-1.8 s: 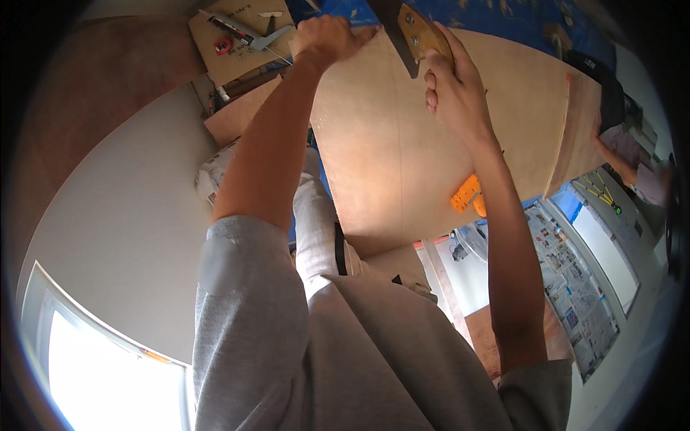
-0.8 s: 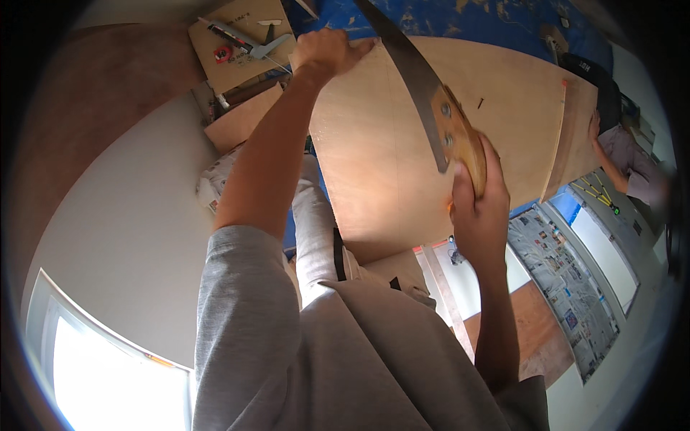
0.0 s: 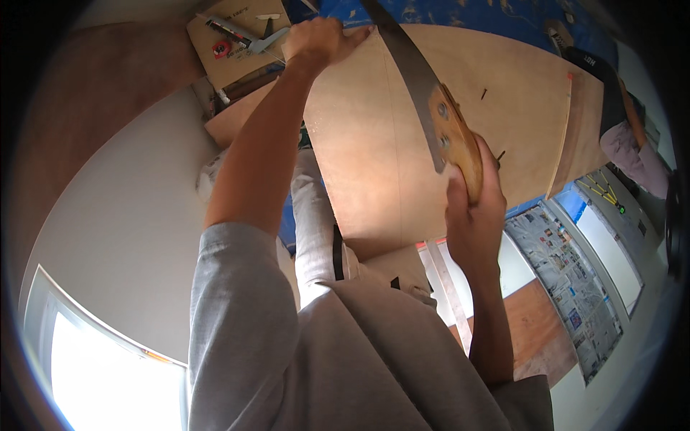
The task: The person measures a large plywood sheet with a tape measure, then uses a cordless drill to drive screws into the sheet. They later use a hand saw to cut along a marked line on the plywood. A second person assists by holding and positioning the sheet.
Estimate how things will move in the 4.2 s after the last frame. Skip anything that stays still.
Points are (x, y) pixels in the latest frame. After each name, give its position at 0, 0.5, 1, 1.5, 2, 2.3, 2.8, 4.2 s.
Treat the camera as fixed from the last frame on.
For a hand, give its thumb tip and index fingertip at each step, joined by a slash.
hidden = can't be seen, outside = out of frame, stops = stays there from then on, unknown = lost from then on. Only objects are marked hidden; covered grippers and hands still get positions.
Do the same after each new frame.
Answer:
hand saw with wooden handle: (431, 99) (420, 82) (393, 29) (396, 33) (430, 112) (392, 25) (424, 98) (421, 98)
left hand: (372, 32)/(334, 37) (372, 32)/(335, 37) (367, 29)/(332, 31) (367, 28)/(331, 29) (368, 27)/(330, 31) (371, 29)/(334, 32) (365, 30)/(331, 29) (351, 23)/(329, 42)
right hand: (453, 160)/(464, 129) (438, 138)/(452, 106) (407, 63)/(420, 33) (416, 75)/(426, 48) (445, 177)/(461, 145) (404, 56)/(413, 31) (438, 158)/(453, 125) (441, 161)/(451, 130)

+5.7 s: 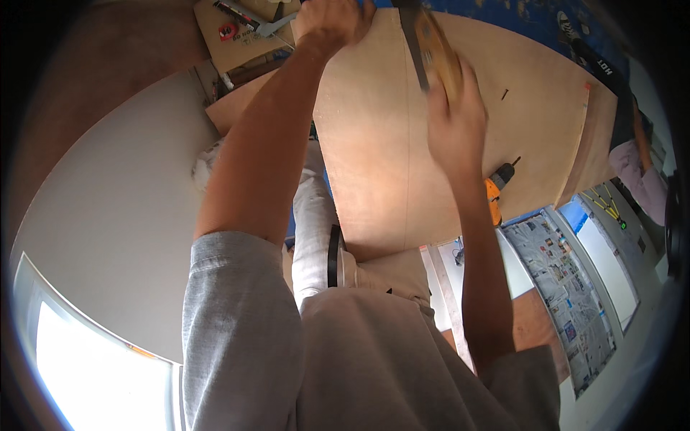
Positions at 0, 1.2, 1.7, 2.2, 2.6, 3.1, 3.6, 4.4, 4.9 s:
hand saw with wooden handle: (416, 28) (458, 88) (448, 76) (415, 11) (454, 124) (429, 57) (416, 24) (442, 101) (410, 6)
right hand: (441, 89)/(456, 60) (487, 161)/(498, 129) (477, 142)/(486, 111) (416, 16)/(423, 4) (470, 206)/(484, 175) (449, 126)/(465, 93) (428, 77)/(444, 53) (484, 162)/(461, 205) (440, 29)/(435, 84)

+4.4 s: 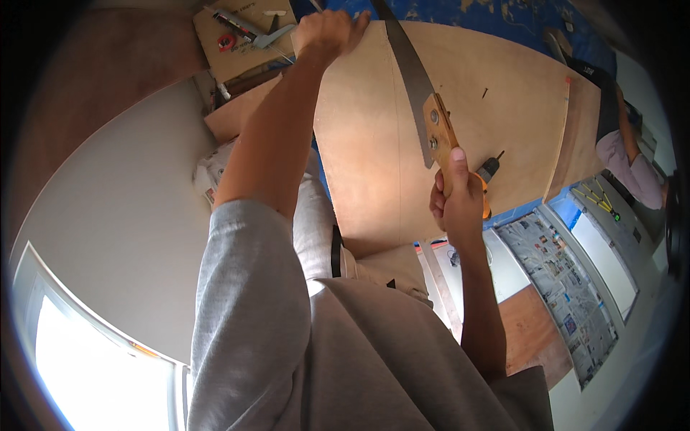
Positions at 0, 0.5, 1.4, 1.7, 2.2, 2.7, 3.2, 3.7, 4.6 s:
hand saw with wooden handle: (424, 99) (395, 18) (424, 89) (416, 72) (430, 117) (410, 40) (437, 130) (416, 68) (432, 142)
left hand: (361, 16)/(342, 25) (362, 25)/(336, 26) (360, 22)/(335, 29) (360, 19)/(333, 24) (357, 20)/(330, 29) (356, 16)/(329, 24) (345, 21)/(329, 22) (348, 22)/(331, 19) (360, 14)/(331, 25)
right hand: (463, 149)/(447, 190) (420, 38)/(418, 86) (458, 125)/(446, 170) (446, 104)/(438, 149) (459, 159)/(448, 201) (424, 64)/(426, 107) (459, 171)/(455, 216) (437, 91)/(441, 143) (447, 182)/(446, 224)

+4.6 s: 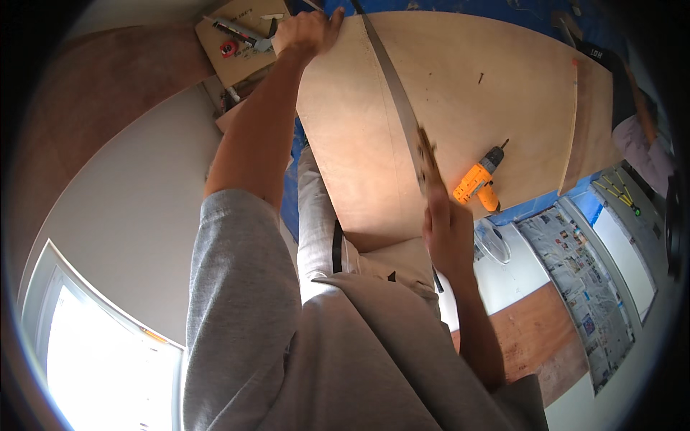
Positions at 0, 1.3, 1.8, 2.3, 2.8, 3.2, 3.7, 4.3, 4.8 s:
hand saw with wooden handle: (413, 131) (361, 9) (420, 132) (382, 49) (369, 23) (415, 128) (368, 19) (371, 23) (415, 124)
left hand: (340, 11)/(317, 25) (346, 15)/(323, 39) (344, 9)/(320, 25) (344, 11)/(322, 24) (339, 14)/(316, 23) (344, 21)/(319, 21) (342, 13)/(319, 27) stops
right hand: (429, 171)/(434, 216) (392, 19)/(395, 62) (446, 186)/(440, 224) (407, 81)/(412, 126) (379, 29)/(388, 65) (444, 173)/(438, 215) (389, 29)/(397, 72) (387, 32)/(394, 70) (446, 172)/(437, 220)

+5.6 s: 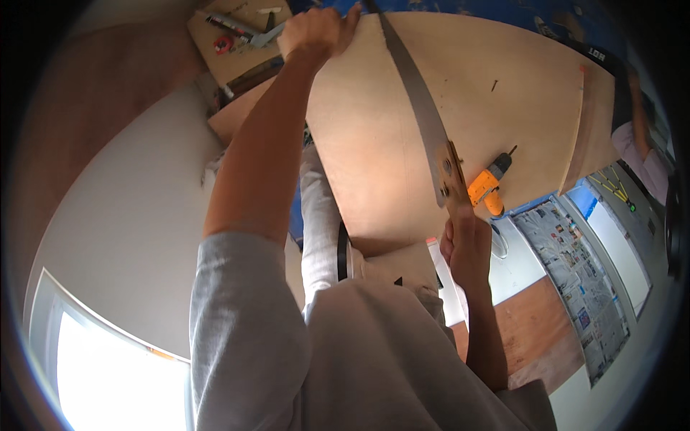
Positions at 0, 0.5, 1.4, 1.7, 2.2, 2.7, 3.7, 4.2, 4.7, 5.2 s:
hand saw with wooden handle: (436, 140) (413, 92) (441, 170) (391, 32) (440, 170) (393, 30) (447, 151) (391, 37) (395, 53) (440, 154)
right hand: (462, 195)/(453, 235) (442, 143)/(439, 187) (457, 227)/(447, 254) (419, 63)/(423, 109) (462, 226)/(449, 261) (417, 65)/(421, 111) (484, 201)/(469, 242) (427, 63)/(432, 114) (436, 82)/(436, 133) (469, 203)/(456, 241)

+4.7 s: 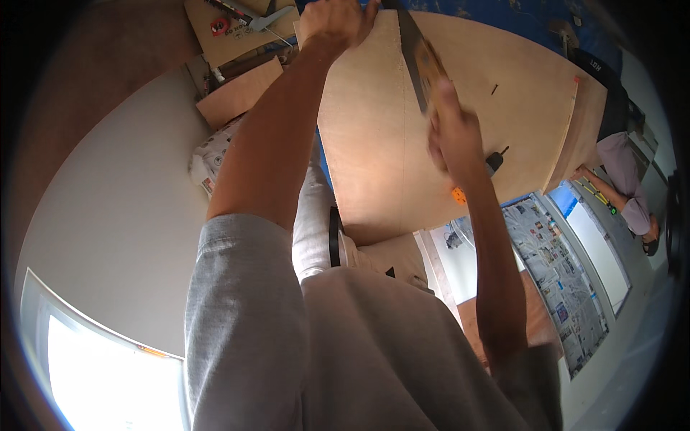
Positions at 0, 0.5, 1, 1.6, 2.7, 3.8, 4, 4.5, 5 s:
hand saw with wooden handle: (416, 52) (447, 152) (418, 54) (411, 27) (438, 171) (408, 25) (426, 149) (415, 54) (442, 111)
left hand: (373, 8)/(347, 15) (369, 4)/(338, 10) (370, 1)/(338, 9) (364, 3)/(337, 13) (348, 6)/(339, 2) outside/(332, 11) outside/(331, 8) (351, 1)/(335, 1) (363, 1)/(343, 13)
right hand: (453, 85)/(445, 132) (472, 199)/(456, 234) (442, 97)/(435, 138) (424, 50)/(422, 88) (451, 223)/(439, 253) (418, 71)/(417, 107) (439, 192)/(428, 220) (430, 92)/(427, 130) (465, 139)/(456, 183)

